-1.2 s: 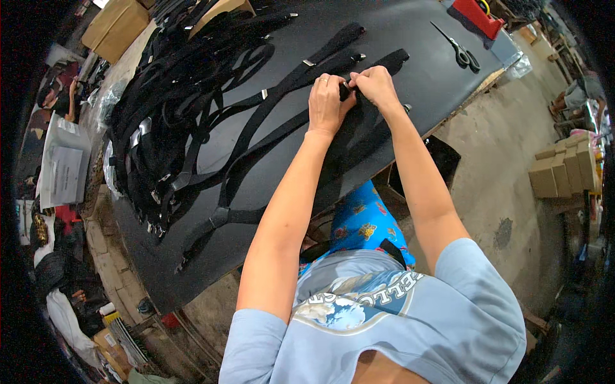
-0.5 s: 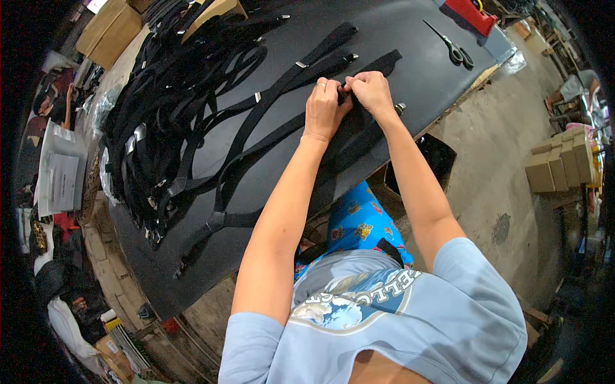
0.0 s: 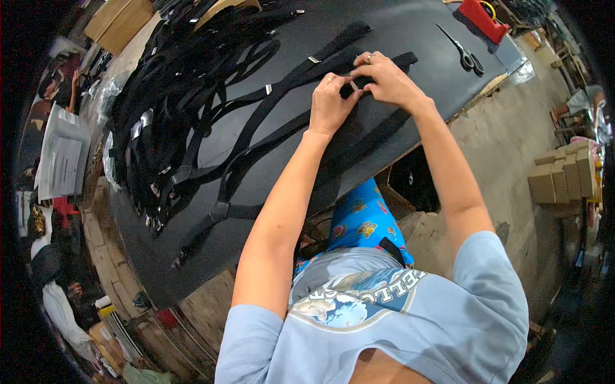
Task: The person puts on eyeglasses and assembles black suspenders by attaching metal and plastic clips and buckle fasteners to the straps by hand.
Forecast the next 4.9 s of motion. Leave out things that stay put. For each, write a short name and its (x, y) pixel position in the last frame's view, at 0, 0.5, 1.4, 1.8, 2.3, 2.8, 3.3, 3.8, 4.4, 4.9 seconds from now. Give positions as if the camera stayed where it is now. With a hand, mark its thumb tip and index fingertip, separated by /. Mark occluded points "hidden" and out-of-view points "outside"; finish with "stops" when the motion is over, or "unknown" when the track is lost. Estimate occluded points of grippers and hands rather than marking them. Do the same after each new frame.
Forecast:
black Y-shaped suspenders: (288, 130) (279, 161) (268, 169) (270, 170) (277, 167) (277, 152) (284, 147) (286, 136) (287, 142) (283, 148)
left hand: (360, 91)/(350, 80) (317, 127)/(305, 121) (291, 142)/(280, 138) (291, 145)/(280, 139) (292, 146)/(280, 129) (293, 149)/(279, 130) (286, 150)/(282, 138) (277, 147)/(272, 141) (269, 156)/(273, 147) (268, 157)/(269, 148)
right hand: (369, 81)/(355, 70) (399, 68)/(385, 59) (333, 112)/(313, 93) (312, 125)/(297, 114) (288, 139)/(278, 124) (288, 145)/(288, 135) (297, 126)/(291, 123) (365, 84)/(358, 87) (392, 73)/(397, 71) (285, 179)/(281, 134)

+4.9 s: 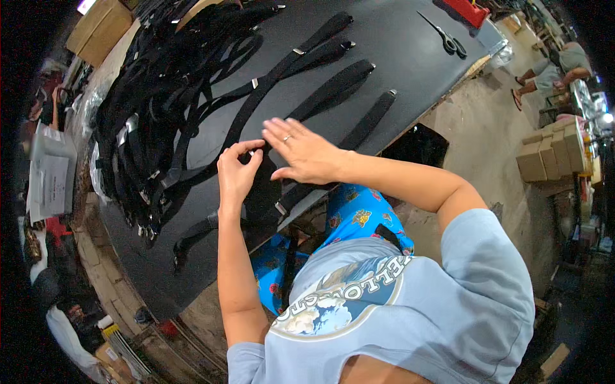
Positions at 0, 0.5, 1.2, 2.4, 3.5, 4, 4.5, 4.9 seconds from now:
black Y-shaped suspenders: (272, 142) (278, 133) (274, 138) (278, 132) (236, 170) (257, 123) (535, 152) (516, 152)
left hand: (257, 153)/(257, 143) (259, 148)/(261, 138) (371, 102)/(356, 59) (368, 97)/(361, 68) (222, 224)/(210, 211) (254, 111)/(245, 113) unknown
right hand: (276, 173)/(269, 128) (345, 105)/(350, 66) (378, 70)/(368, 58) (379, 72)/(361, 59) (282, 216)/(242, 158) (289, 114)/(300, 26) unknown

